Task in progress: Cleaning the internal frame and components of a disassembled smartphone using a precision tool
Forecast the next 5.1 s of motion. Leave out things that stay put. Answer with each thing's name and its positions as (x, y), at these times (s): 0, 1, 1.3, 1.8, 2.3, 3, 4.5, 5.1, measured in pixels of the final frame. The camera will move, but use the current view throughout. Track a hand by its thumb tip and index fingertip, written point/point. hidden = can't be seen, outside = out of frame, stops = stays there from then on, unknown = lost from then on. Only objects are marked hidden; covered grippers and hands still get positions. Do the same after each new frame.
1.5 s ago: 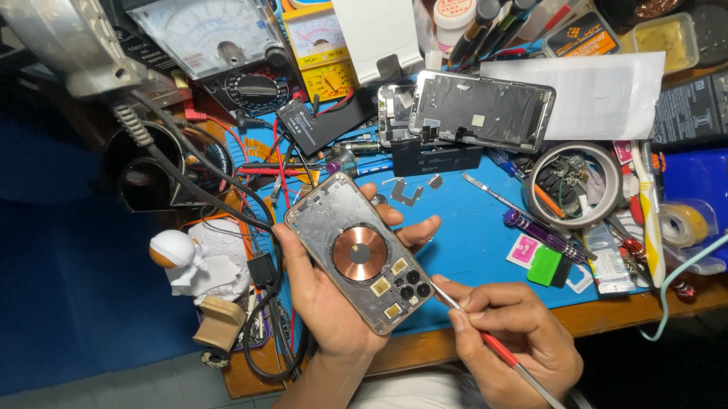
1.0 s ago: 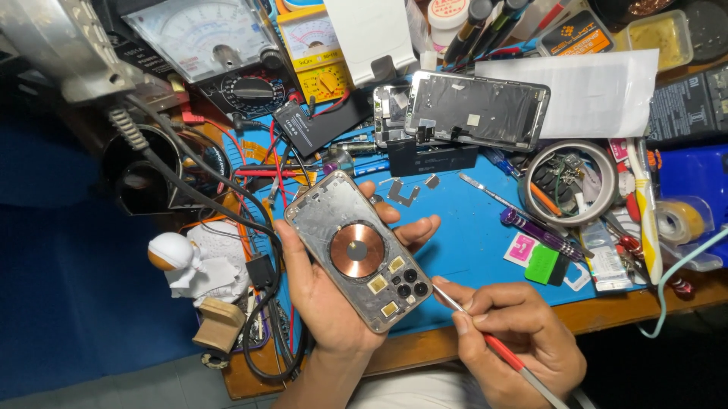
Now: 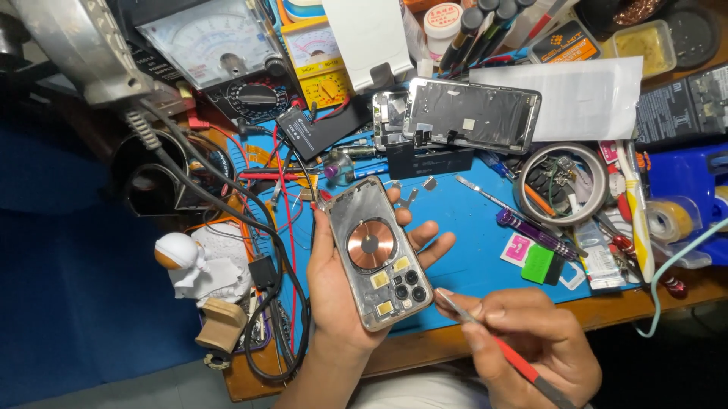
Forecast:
smartphone housing with copper charging coil: (377, 252) (386, 262) (393, 323) (396, 250) (404, 253) (394, 256) (390, 255) (384, 256)
metal tweezers with red grip: (512, 356) (592, 344) (598, 335) (579, 337) (558, 344) (546, 353) (553, 358) (550, 358)
left hand: (318, 209)/(397, 195) (313, 216)/(412, 203) (302, 255)/(436, 242) (324, 196)/(426, 191) (353, 194)/(439, 198) (325, 199)/(431, 194) (321, 200)/(420, 194) (311, 203)/(416, 193)
right hand: (471, 329)/(493, 319) (611, 335)/(546, 294) (577, 304)/(575, 273) (536, 316)/(535, 300) (500, 324)/(510, 317) (484, 333)/(492, 332) (481, 338)/(493, 343) (483, 340)/(495, 342)

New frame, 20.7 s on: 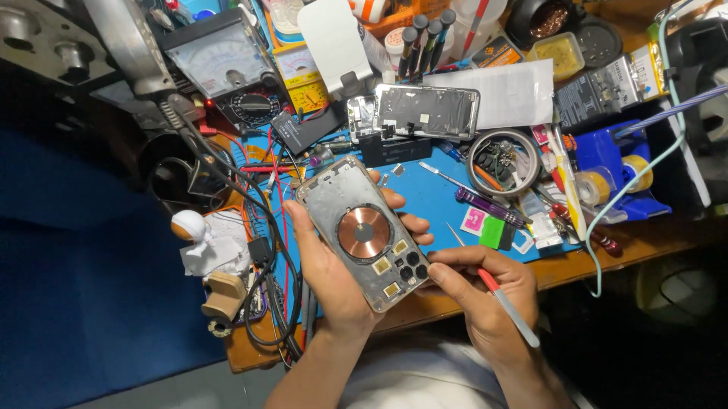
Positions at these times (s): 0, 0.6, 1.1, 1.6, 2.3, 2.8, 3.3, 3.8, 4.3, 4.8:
smartphone housing with copper charging coil: (364, 234) (355, 233) (408, 251) (398, 230) (400, 216) (411, 193) (408, 176) stops
metal tweezers with red grip: (490, 283) (469, 268) (522, 198) (526, 172) (467, 179) (466, 180) (463, 183) (456, 187) stops
left hand: (292, 205)/(377, 178) (266, 261)/(300, 178) (241, 211)/(359, 161) (373, 181)/(416, 168) (390, 171)/(432, 167) (394, 173)/(428, 164) (392, 172)/(417, 151) (388, 174)/(417, 156) (390, 177)/(413, 154) (389, 182)/(410, 152)
right hand: (433, 271)/(436, 257) (414, 292)/(433, 215) (476, 219)/(453, 179) (455, 189)/(490, 164) (418, 186)/(445, 176) (422, 188)/(444, 180) (417, 188)/(445, 179) (420, 186)/(442, 186) (418, 185)/(442, 189) (414, 189)/(447, 187)

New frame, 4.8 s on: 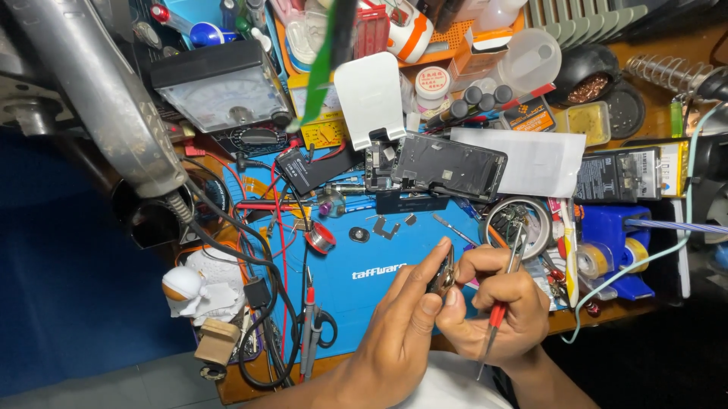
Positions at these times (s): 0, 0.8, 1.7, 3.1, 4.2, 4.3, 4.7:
smartphone housing with copper charging coil: (444, 276) (423, 327) (429, 322) (440, 284) (412, 323) stops
metal tweezers with red grip: (499, 307) (504, 276) (561, 260) (517, 268) (556, 309) (556, 310) (544, 300)
left hand: (431, 294)/(444, 241) (409, 261)/(473, 338) (408, 265)/(478, 319) (452, 311)/(432, 271) (412, 311)/(435, 290) (414, 313)/(433, 293) (408, 301)/(440, 279)
right hand: (449, 291)/(485, 299) (473, 277)/(480, 278) (508, 250)/(515, 246) (484, 264)/(467, 245) (502, 273)/(491, 271) (502, 278)/(492, 272) (490, 267)/(479, 262)

